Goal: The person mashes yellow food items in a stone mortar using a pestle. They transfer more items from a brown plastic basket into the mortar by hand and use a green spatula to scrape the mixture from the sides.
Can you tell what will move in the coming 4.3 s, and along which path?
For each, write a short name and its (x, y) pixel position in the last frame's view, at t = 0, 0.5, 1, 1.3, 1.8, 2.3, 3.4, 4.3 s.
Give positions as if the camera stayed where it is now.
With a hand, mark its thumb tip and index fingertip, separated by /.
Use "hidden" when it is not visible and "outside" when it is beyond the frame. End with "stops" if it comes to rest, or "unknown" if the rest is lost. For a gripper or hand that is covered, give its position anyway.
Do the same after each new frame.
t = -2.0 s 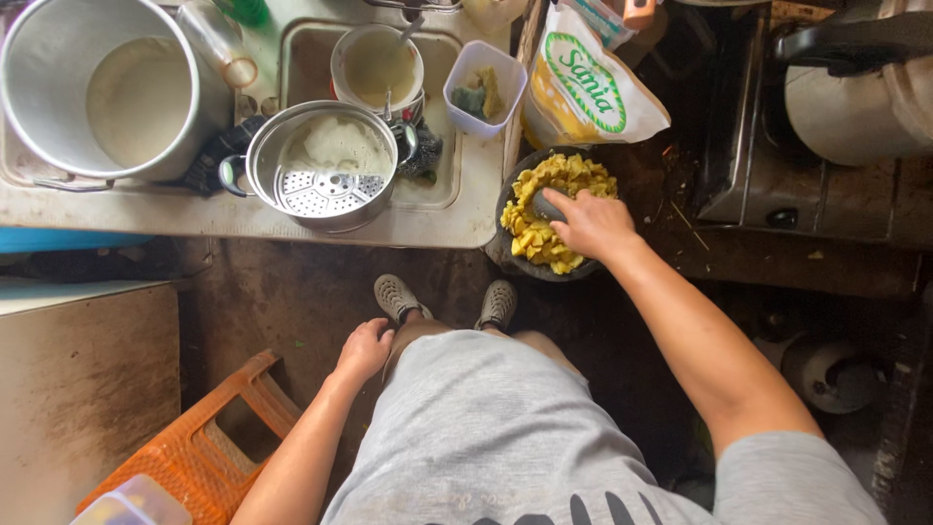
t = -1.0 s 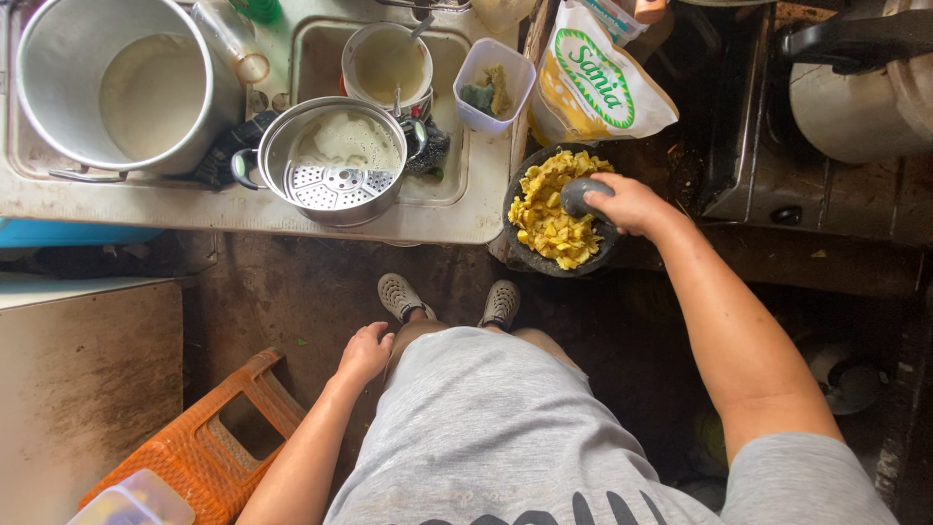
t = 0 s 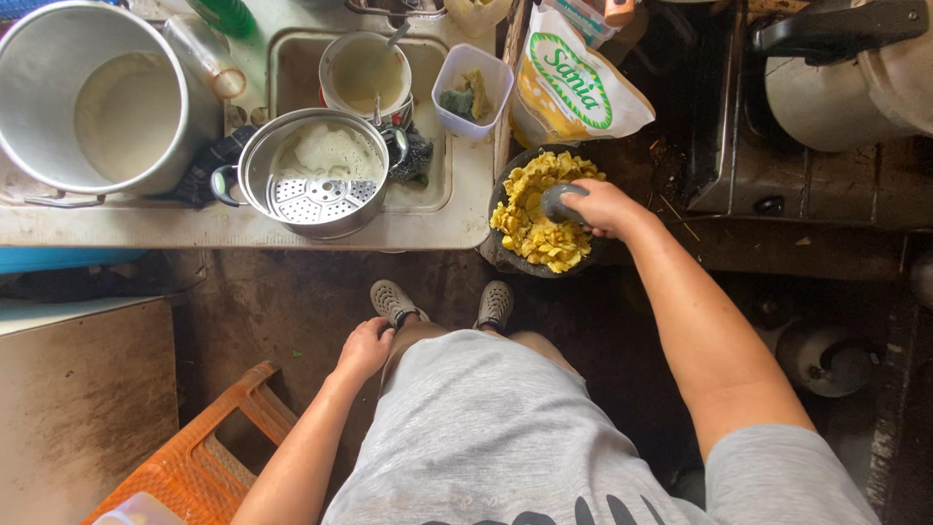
gray stone pestle: (567, 204) (553, 211) (561, 220) (541, 257) (561, 220) (544, 219) (557, 204) (546, 214)
left hand: (390, 331)/(383, 319) (410, 313)/(400, 295) (494, 257)/(493, 220) (495, 251)/(506, 217) (497, 241)/(518, 207) (497, 244)/(508, 213) (492, 244)/(504, 212) (486, 244)/(504, 212)
right hand: (562, 201)/(566, 188) (548, 229)/(552, 192) (552, 242)/(556, 202) (537, 284)/(532, 243) (552, 229)/(561, 198) (539, 232)/(551, 200) (549, 211)/(563, 183) (541, 224)/(550, 189)

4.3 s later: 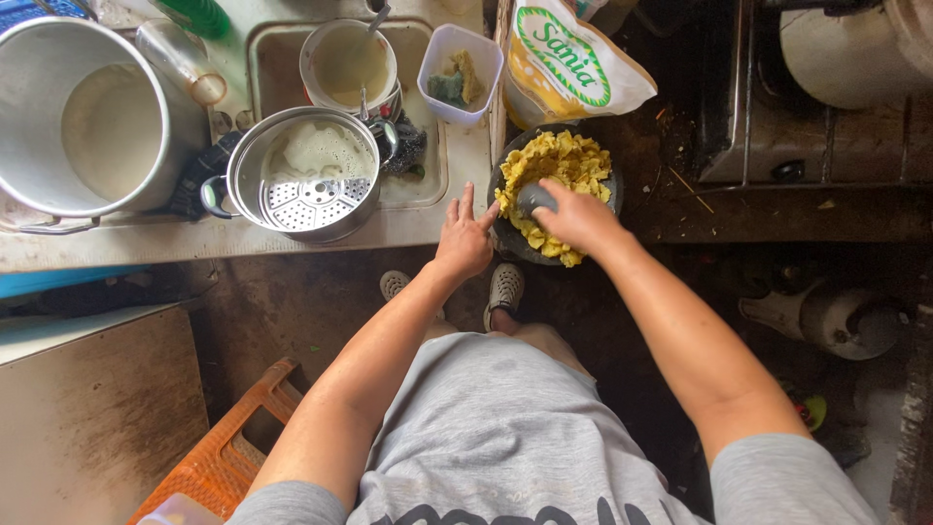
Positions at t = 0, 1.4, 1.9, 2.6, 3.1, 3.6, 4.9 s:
gray stone pestle: (541, 203) (562, 190) (625, 227) (594, 245) (570, 222) (584, 195) (567, 185)
left hand: (482, 237)/(498, 202) (498, 239)/(510, 201) (558, 277)/(562, 205) (526, 215)/(497, 161) (499, 232)/(463, 186) (487, 248)/(455, 203) (473, 261)/(444, 217)
right hand: (536, 214)/(543, 176) (555, 189)/(571, 164) (638, 213)/(624, 218) (604, 233)/(595, 226) (565, 224)/(585, 196) (579, 196)/(585, 180) (564, 185)/(573, 162)

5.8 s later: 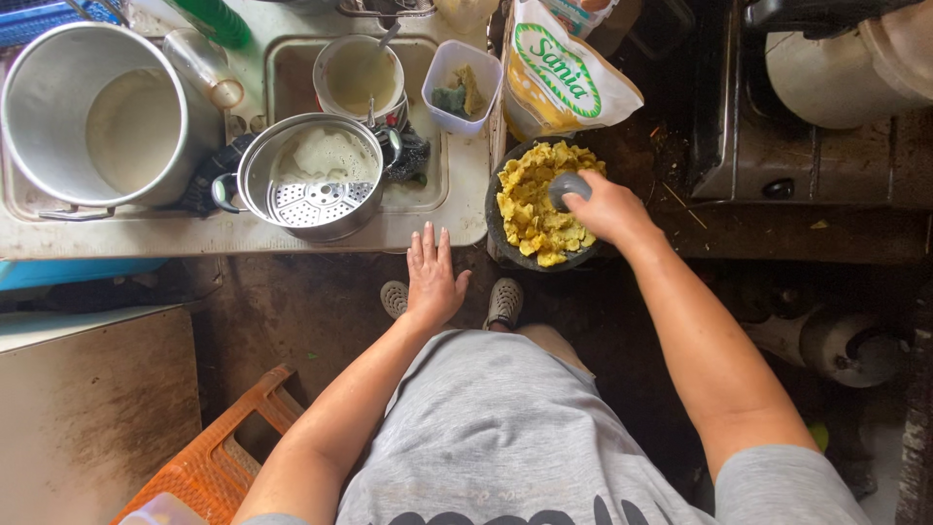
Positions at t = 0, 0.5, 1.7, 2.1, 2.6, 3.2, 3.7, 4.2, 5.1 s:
gray stone pestle: (573, 193) (542, 187) (579, 199) (586, 201) (608, 196) (582, 200) (603, 210) (550, 255) (570, 203)
left hand: (467, 276)/(441, 232) (451, 289)/(417, 248) (442, 306)/(411, 268) (437, 303)/(406, 264) (433, 300)/(405, 259) (429, 301)/(399, 262) (425, 303)/(399, 262) (426, 304)/(404, 263) (431, 309)/(403, 270)
right hand: (565, 202)/(579, 174) (540, 200)/(550, 169) (574, 198)/(581, 185) (583, 203)/(591, 188) (601, 194)/(610, 181) (579, 207)/(599, 181) (601, 212)/(614, 199) (548, 283)/(550, 242) (563, 215)/(578, 191)

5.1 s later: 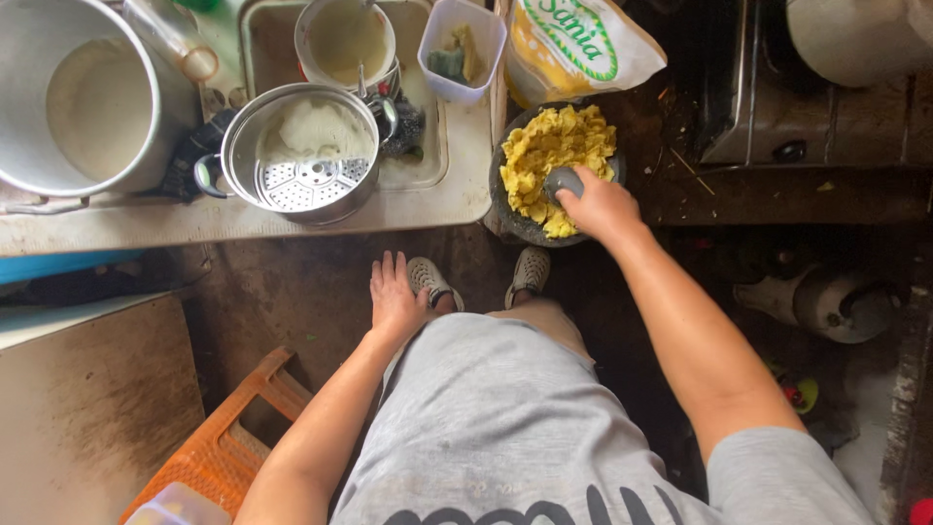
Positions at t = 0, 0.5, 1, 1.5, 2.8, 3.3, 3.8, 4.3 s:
gray stone pestle: (567, 187) (562, 200) (567, 201) (562, 205) (546, 208) (545, 210) stops
right hand: (561, 199)/(574, 173) (557, 206)/(569, 178) (565, 222)/(569, 183) (557, 220)/(561, 180) (544, 219)/(547, 182) (543, 225)/(547, 186) (538, 218)/(545, 183) (537, 228)/(542, 188)

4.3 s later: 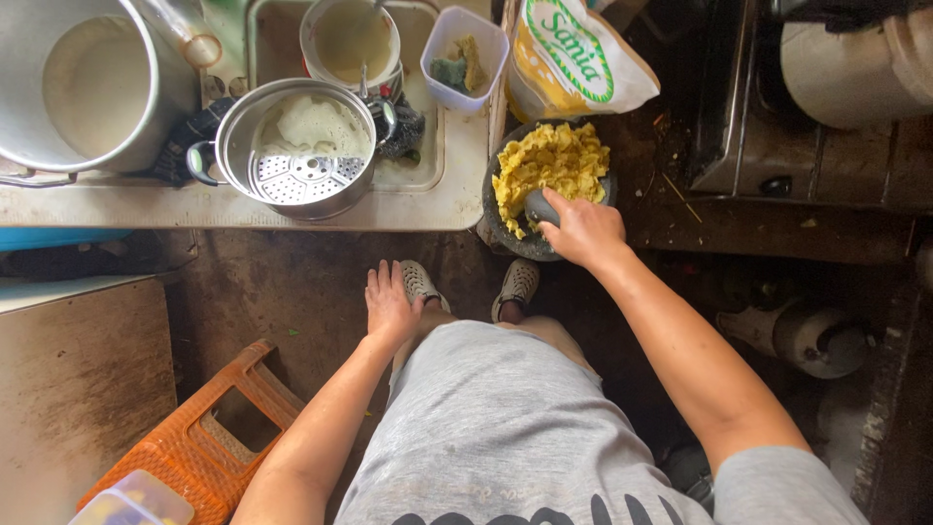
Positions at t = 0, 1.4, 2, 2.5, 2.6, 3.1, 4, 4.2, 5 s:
gray stone pestle: (544, 209) (558, 189) (566, 201) (590, 236) (572, 225) (572, 192) (572, 175) (559, 185) (562, 213)
left hand: (422, 298)/(394, 259) (506, 227)/(499, 185) (506, 228)/(500, 186) (504, 229)/(501, 188) (506, 229)/(505, 188) (507, 231)/(511, 192) (494, 237)/(492, 199) (496, 236)/(492, 196) (481, 239)/(469, 198)
right hand: (541, 227)/(548, 187) (552, 204)/(565, 170) (558, 214)/(572, 183) (592, 231)/(590, 224) (573, 224)/(572, 218) (566, 199)/(581, 174) (566, 183)/(580, 159) (553, 196)/(571, 168) (599, 158)/(602, 111)

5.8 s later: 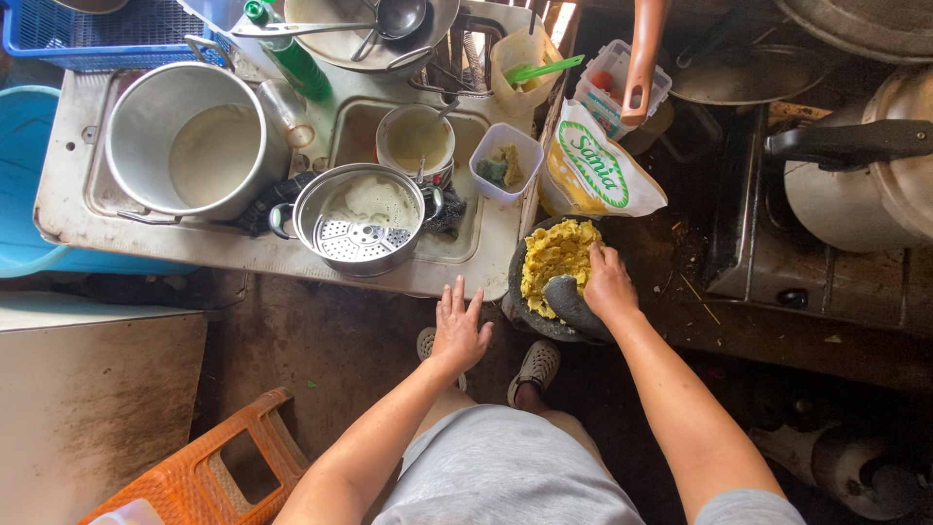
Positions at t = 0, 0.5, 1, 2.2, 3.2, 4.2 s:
gray stone pestle: (574, 306) (582, 304) (584, 292) (594, 272) (629, 278) (629, 278)
green plastic spatula: (542, 69) (542, 69) (542, 69) (542, 69) (564, 43) (402, 113)
left hand: (489, 325)/(477, 288) (478, 336)/(467, 299) (474, 339)/(465, 302) (482, 339)/(471, 304) (572, 71)/(575, 47) (404, 183)/(409, 164)
right hand: (598, 274)/(597, 242) (609, 305)/(623, 272) (590, 310)/(600, 282) (595, 279)/(605, 264) (650, 392)/(667, 375) (563, 304)/(567, 282)

